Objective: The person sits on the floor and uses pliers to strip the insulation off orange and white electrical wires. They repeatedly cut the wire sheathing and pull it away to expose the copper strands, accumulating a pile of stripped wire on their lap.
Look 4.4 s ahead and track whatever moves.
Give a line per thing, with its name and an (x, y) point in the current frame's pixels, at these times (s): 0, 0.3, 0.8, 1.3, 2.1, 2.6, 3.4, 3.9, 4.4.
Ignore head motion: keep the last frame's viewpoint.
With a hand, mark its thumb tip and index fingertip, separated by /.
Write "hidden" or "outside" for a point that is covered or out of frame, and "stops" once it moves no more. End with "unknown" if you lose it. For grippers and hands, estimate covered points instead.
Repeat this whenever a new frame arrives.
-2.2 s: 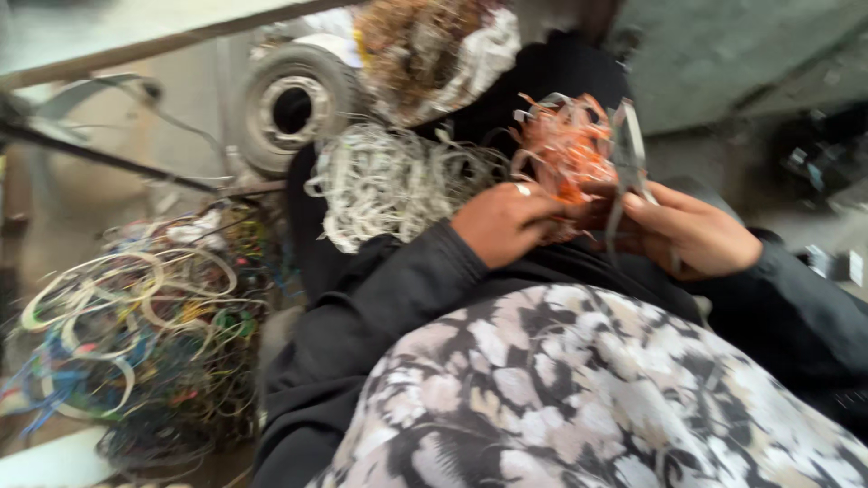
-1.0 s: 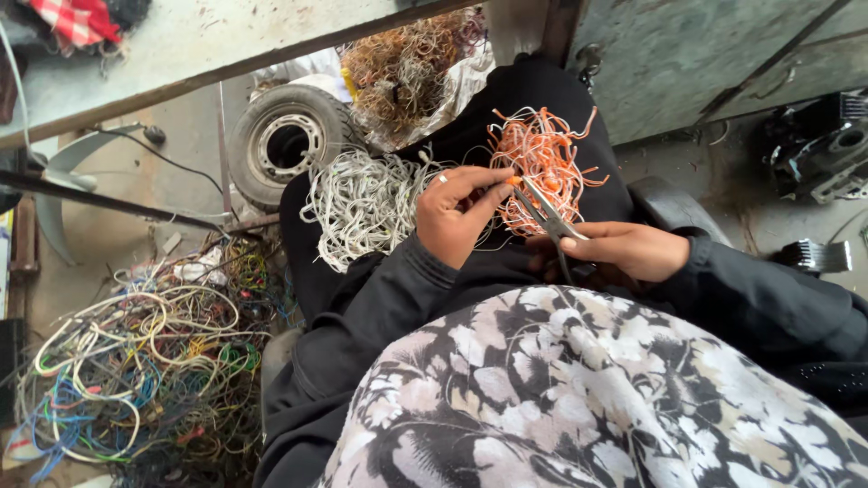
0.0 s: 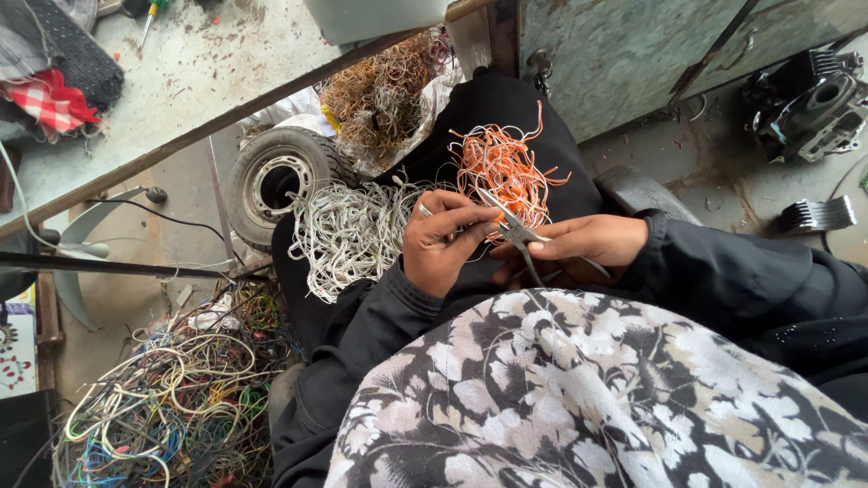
metal pliers: (517, 232) (519, 230) (517, 231) (516, 228) (505, 224) (511, 224) (509, 216) (517, 223) (524, 221)
orange and white wire bundle: (503, 176) (502, 178) (507, 176) (505, 175) (510, 170) (513, 171) (484, 171) (473, 180) (472, 179)
left hand: (493, 228)/(495, 209) (486, 218)/(485, 204) (488, 223)/(491, 210) (489, 223)/(489, 208) (489, 224)/(493, 210) (499, 231)/(496, 216) (491, 218)/(486, 207) (491, 223)/(475, 217) (496, 232)/(487, 217)
right hand: (536, 247)/(497, 255) (535, 255)/(499, 253) (528, 255)/(492, 244) (528, 256)/(496, 244) (520, 246)/(490, 238) (513, 246)/(493, 241) (515, 234)/(525, 257) (520, 251)/(504, 234) (531, 250)/(508, 227)

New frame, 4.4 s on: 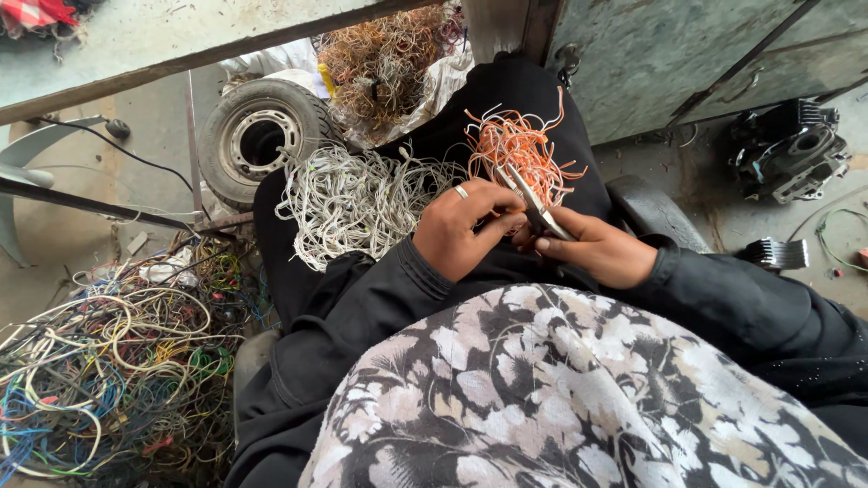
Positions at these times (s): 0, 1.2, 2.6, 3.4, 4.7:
metal pliers: (538, 214) (559, 179) (517, 242) (515, 242) (508, 257)
orange and white wire bundle: (518, 160) (504, 162) (521, 182) stops
left hand: (520, 220)/(515, 204) (508, 195)/(510, 182) (402, 171)/(471, 121) (385, 172)/(457, 128) (399, 163)/(442, 134)
right hand: (542, 244)/(520, 218) (562, 212)/(535, 188) (535, 273)/(511, 236) (529, 273)/(505, 238) (528, 279)/(503, 245)

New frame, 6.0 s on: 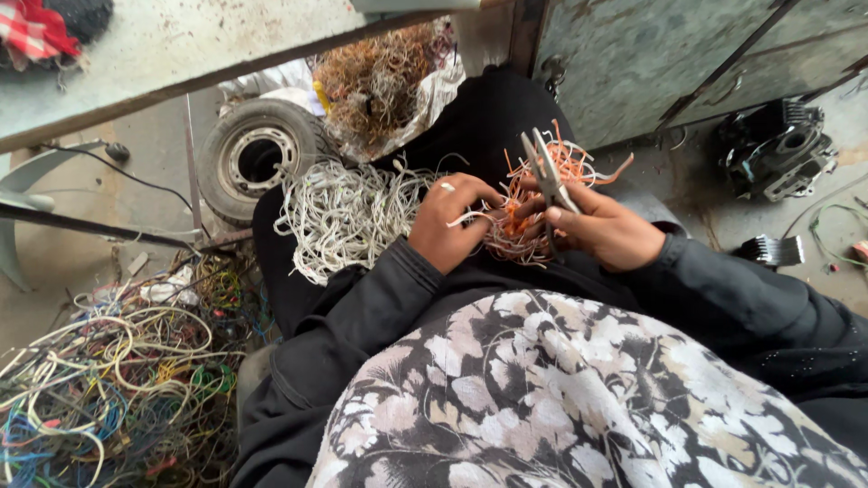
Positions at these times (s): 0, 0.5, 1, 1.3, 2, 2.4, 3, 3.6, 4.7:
metal pliers: (552, 187) (560, 175) (543, 189) (535, 196) (530, 195) (530, 191) (519, 199) (508, 216) (510, 214)
left hand: (496, 217)/(496, 198) (497, 221)/(491, 168) (496, 228)/(509, 203) (496, 213)/(499, 198) (488, 227)/(493, 208) (487, 203)/(484, 194) (470, 211)/(484, 209) (490, 230)/(489, 220) (493, 237)/(494, 221)
right hand: (552, 213)/(526, 183) (557, 206)/(529, 170) (544, 221)/(519, 185) (537, 227)/(518, 197) (533, 227)/(512, 198) (534, 228)/(513, 198) (522, 235)/(510, 203) (518, 246)/(501, 213) (518, 242)/(501, 213)

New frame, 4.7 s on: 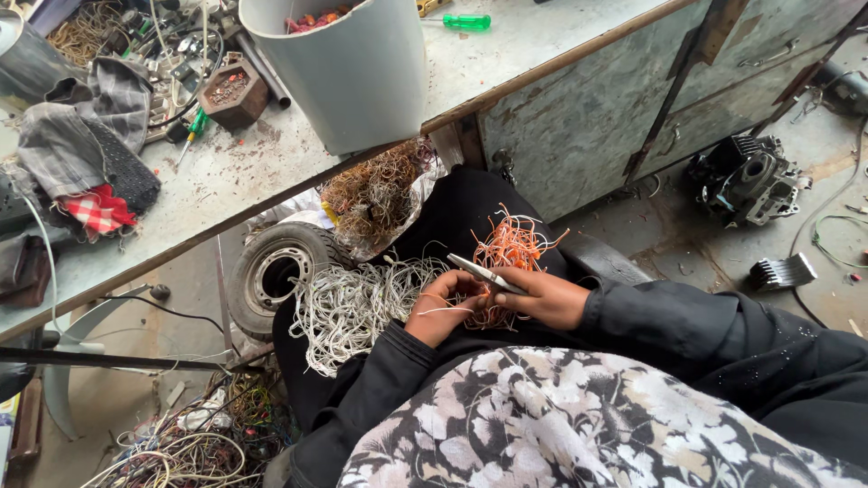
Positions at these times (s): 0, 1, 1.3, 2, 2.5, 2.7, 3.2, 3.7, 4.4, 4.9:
metal pliers: (488, 275) (488, 277) (489, 278) (487, 277) (487, 274) (490, 275) (493, 272) (505, 269) (495, 290) (492, 278)
left hand: (480, 297)/(478, 284) (423, 276)/(415, 241) (422, 271)/(411, 240) (426, 271)/(419, 245) (466, 297)/(469, 287) (476, 300)/(475, 287) (445, 271)/(449, 266) (443, 265)/(443, 255) (456, 271)/(450, 261) (475, 285)/(468, 273)
right hand: (499, 299)/(482, 276) (500, 298)/(484, 279) (500, 299)/(484, 279) (500, 298)/(483, 279) (499, 299)/(483, 277) (500, 300)/(484, 277) (500, 294)/(488, 268) (512, 296)/(492, 278) (505, 312)/(485, 297) (503, 297)/(498, 302)

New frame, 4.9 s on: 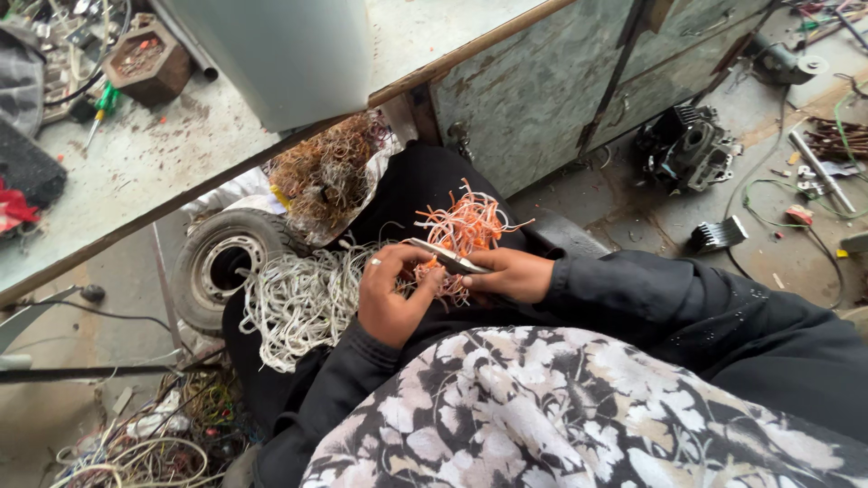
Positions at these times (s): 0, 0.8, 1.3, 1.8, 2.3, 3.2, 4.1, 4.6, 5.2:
metal pliers: (453, 262) (462, 261) (461, 258) (457, 258) (460, 266) (459, 269) (456, 261) (460, 250) (464, 243)
left hand: (434, 270)/(426, 258) (432, 269)/(434, 252) (437, 272)/(442, 258) (439, 270)/(438, 256) (439, 271)/(435, 260) (436, 269)/(431, 256) (421, 258)/(419, 256) (384, 245)/(383, 236) (436, 280)/(427, 257)
right hand: (464, 281)/(460, 286) (472, 281)/(454, 287) (467, 278)/(453, 276) (463, 277)/(461, 287) (470, 287)/(447, 273) (472, 290)/(450, 277) (463, 281)/(445, 276) (469, 270)/(447, 255) (474, 260)/(453, 245)

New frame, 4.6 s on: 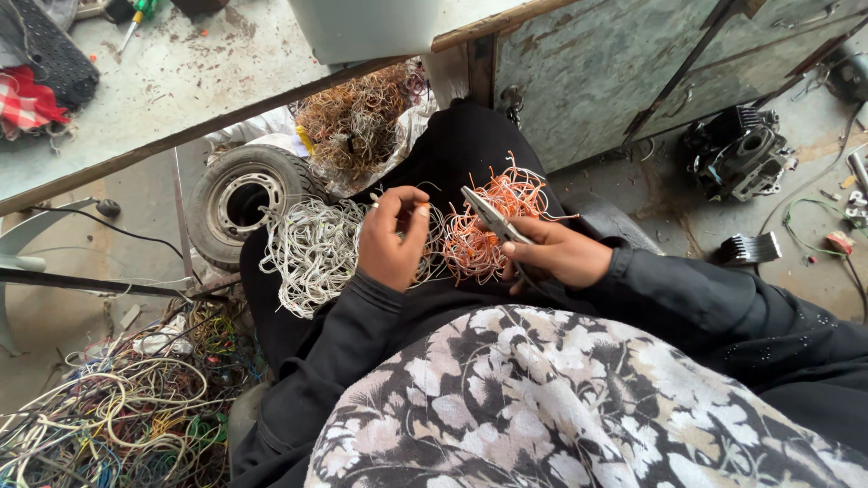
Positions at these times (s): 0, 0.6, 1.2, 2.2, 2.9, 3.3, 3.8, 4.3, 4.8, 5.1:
metal pliers: (499, 225) (504, 219) (512, 212) (508, 212) (507, 213) (507, 214) (502, 220) (503, 229) (495, 247) (498, 244)
left hand: (423, 209)/(422, 200) (470, 253)/(463, 228) (454, 232)/(449, 229) (471, 264)/(464, 253) (459, 248)/(453, 238) (456, 230)/(446, 229) (444, 222)/(443, 217) (448, 228)/(446, 217) (436, 220)/(435, 208) (432, 214)/(431, 199)
right hand: (507, 247)/(483, 229) (514, 238)/(491, 219) (518, 229)/(497, 208) (516, 231)/(495, 212) (515, 231)/(496, 213) (515, 232)/(494, 210) (511, 240)/(492, 224) (512, 248)/(489, 229) (507, 266)/(482, 254) (513, 265)/(488, 260)

